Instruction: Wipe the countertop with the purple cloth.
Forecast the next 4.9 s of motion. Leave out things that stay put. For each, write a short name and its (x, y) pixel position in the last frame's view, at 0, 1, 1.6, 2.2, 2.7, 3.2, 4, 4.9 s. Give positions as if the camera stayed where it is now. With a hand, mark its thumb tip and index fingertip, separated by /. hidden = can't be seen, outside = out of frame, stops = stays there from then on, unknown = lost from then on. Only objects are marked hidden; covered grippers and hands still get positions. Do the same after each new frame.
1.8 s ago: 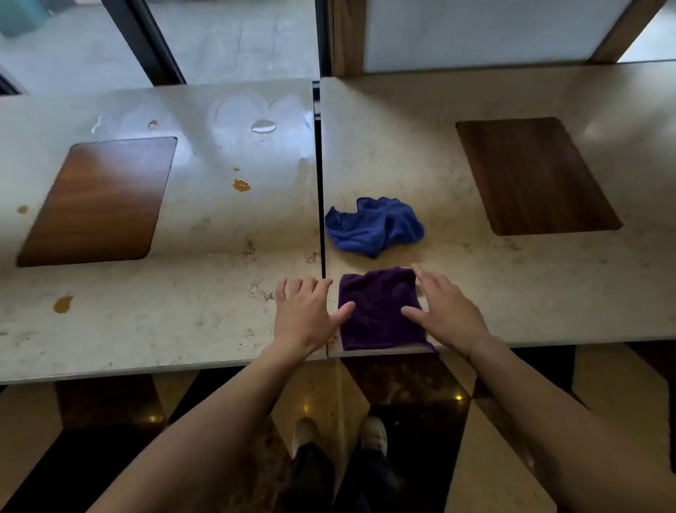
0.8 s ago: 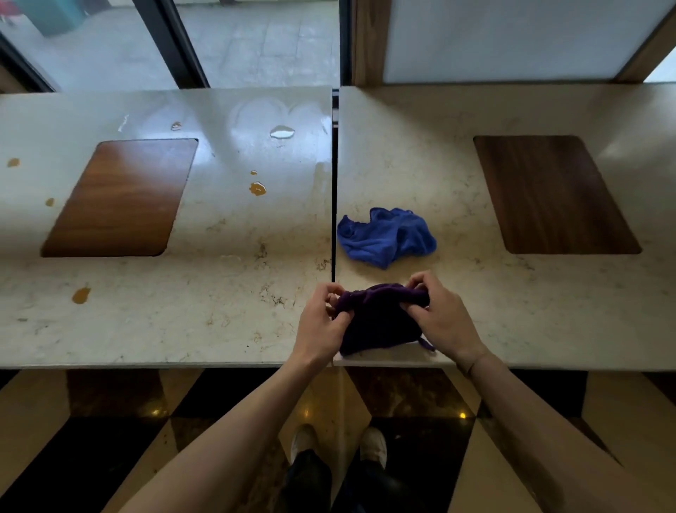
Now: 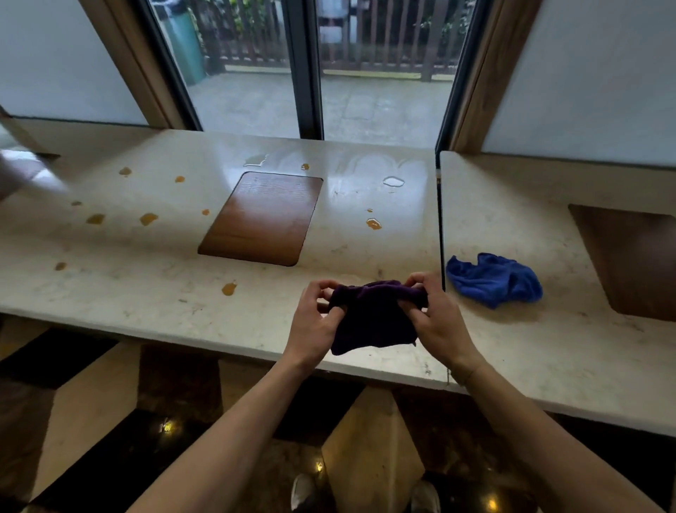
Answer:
purple cloth: (376, 314) (410, 346) (411, 342) (406, 299) (411, 222) (404, 159) (369, 237) (347, 265)
left hand: (345, 298)/(342, 285) (384, 319)/(386, 310) (339, 301)/(335, 282) (313, 256)/(311, 238) (314, 230)/(311, 218) stops
right hand: (401, 301)/(404, 287) (432, 319)/(433, 311) (376, 353)/(387, 325) (375, 297)/(391, 274) (385, 221)/(394, 206) (384, 160)/(390, 151) (346, 243)/(350, 228) (320, 257)/(333, 239)

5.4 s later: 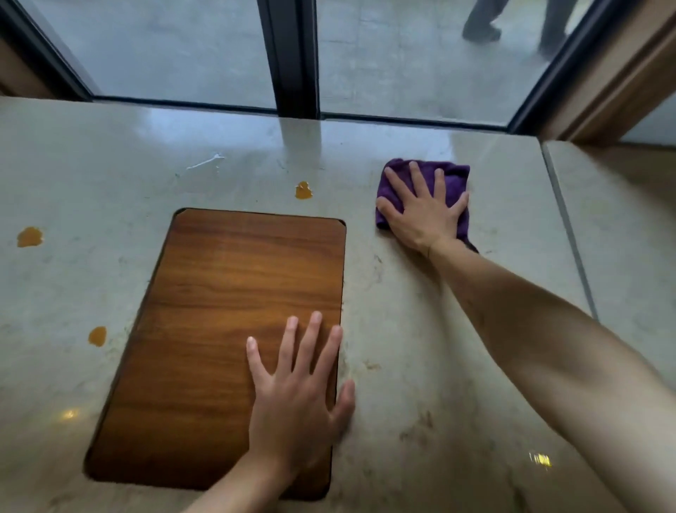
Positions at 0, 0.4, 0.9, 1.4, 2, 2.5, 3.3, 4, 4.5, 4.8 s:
purple cloth: (423, 197) (393, 143) (401, 325) outside (309, 478) (346, 210) (281, 223) outside outside (185, 453)
left hand: (349, 381)/(334, 333) (347, 388)/(333, 332) (314, 378)/(319, 352) (171, 447)/(182, 402) (184, 371)/(185, 319) (188, 372)/(187, 322) (188, 372)/(184, 320) (85, 480)/(91, 406) (80, 482)/(84, 396) (77, 361)/(74, 299)
right hand: (381, 200)/(391, 171) (354, 148)/(359, 124) (352, 351)/(353, 306) outside (251, 474)/(278, 407) (302, 199)/(315, 172) (243, 239)/(243, 209) outside outside (139, 433)/(161, 383)

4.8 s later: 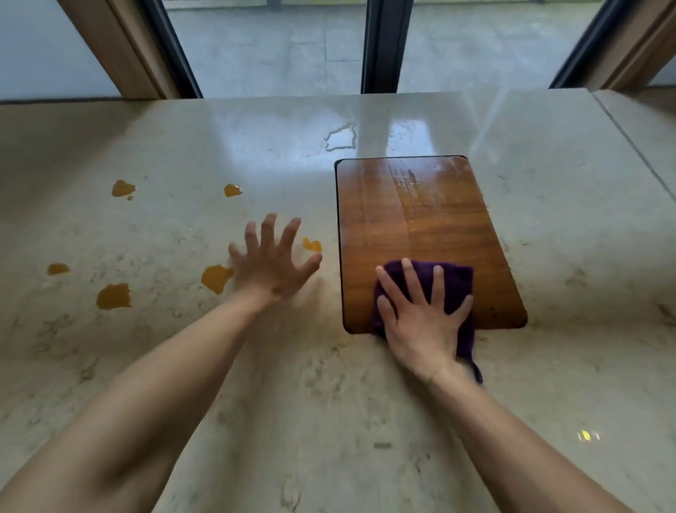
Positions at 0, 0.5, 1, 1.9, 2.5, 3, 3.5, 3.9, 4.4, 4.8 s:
purple cloth: (424, 304) (422, 159) (367, 107) (385, 354) (333, 438) (323, 216) (330, 110) (279, 135) (274, 315) (257, 474)
left hand: (317, 258)/(292, 223) (315, 193)/(306, 178) (316, 194)/(307, 174) (278, 281)/(273, 250) (246, 281)/(245, 248) (235, 208)/(216, 180) (236, 198)/(216, 157) (236, 199)/(217, 157) (179, 259)/(168, 217) (75, 397)/(90, 353)
right hand: (386, 294)/(386, 264) (390, 147)/(392, 131) (342, 109)/(334, 100) (355, 371)/(339, 339) (281, 441)/(283, 394) (288, 214)/(290, 193) (300, 104)/(302, 97) (251, 145)/(248, 136) (235, 324)/(240, 297) (210, 477)/(230, 429)

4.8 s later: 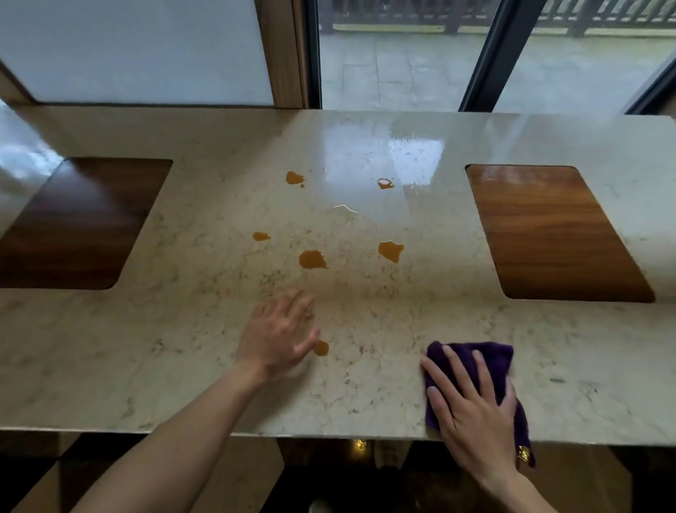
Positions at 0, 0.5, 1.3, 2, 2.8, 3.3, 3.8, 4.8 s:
purple cloth: (473, 389) (430, 317) (385, 129) (368, 308) (343, 365) (373, 170) (321, 128) (251, 354)
left hand: (318, 326)/(307, 299) (299, 325)/(294, 303) (297, 335)/(296, 306) (293, 328)/(293, 306) (233, 219)/(235, 200) (234, 222)/(235, 201) (235, 227)/(235, 203) (232, 221)/(234, 200)
right hand: (436, 389)/(431, 362) (392, 310)/(389, 291) (365, 127)/(373, 136) (334, 319)/(331, 297) (307, 360)/(313, 335) (349, 155)/(352, 146) (298, 127)/(297, 121) (216, 347)/(229, 324)

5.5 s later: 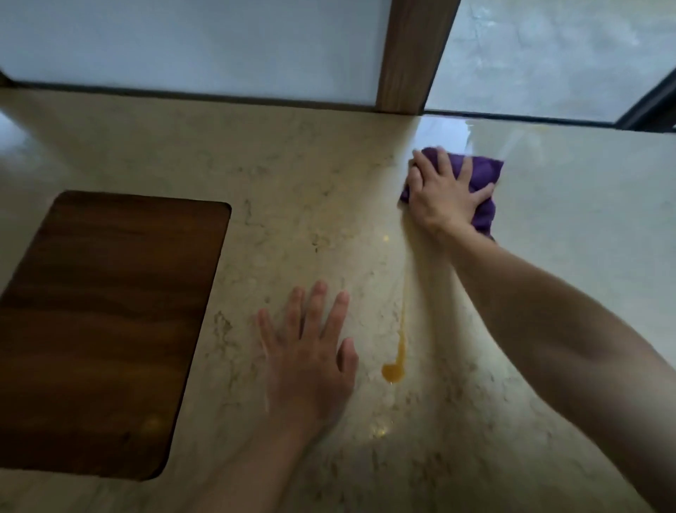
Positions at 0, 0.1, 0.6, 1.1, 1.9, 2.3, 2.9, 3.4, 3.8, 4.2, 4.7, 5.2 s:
purple cloth: (452, 188) (442, 155) (395, 187) outside (373, 386) (391, 164) (316, 246) outside outside (230, 449) (313, 157) (227, 231)
left hand: (346, 341)/(339, 294) (344, 342)/(337, 296) (346, 341)/(338, 296) (333, 332)/(330, 290) (294, 321)/(279, 261) (292, 318)/(277, 258) (244, 294)/(249, 270) (221, 496)/(243, 446) (95, 511)/(106, 450) (86, 510)/(98, 440) (92, 508)/(103, 439) outside/(99, 442)
right hand: (416, 167)/(416, 151) (409, 142)/(409, 130) (358, 194)/(349, 178) outside (327, 362)/(337, 324) (357, 149)/(358, 139) (280, 261)/(269, 237) outside outside (172, 429)/(191, 381) (273, 152)/(280, 139) (179, 248)/(182, 226)

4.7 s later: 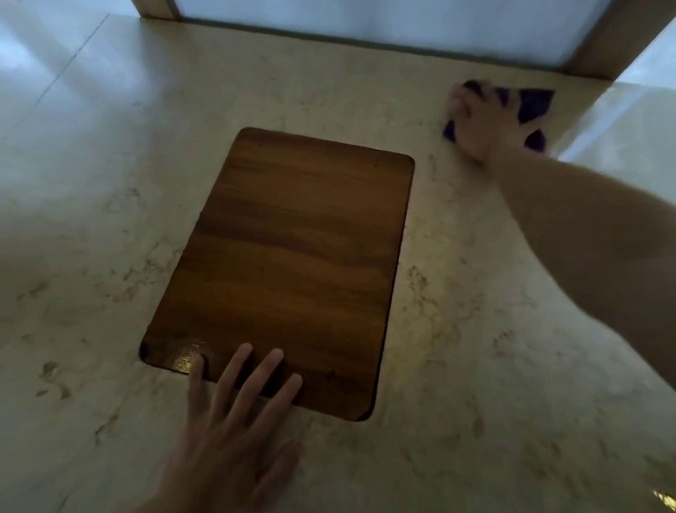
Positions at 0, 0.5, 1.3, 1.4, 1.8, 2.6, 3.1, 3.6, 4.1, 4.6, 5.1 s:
purple cloth: (501, 116) (432, 182) outside outside outside hidden hidden hidden hidden hidden hidden
left hand: (297, 438)/(292, 375) (298, 444)/(295, 376) outside outside outside unknown
right hand: (459, 106)/(458, 94) (383, 193)/(374, 172) outside outside outside unknown

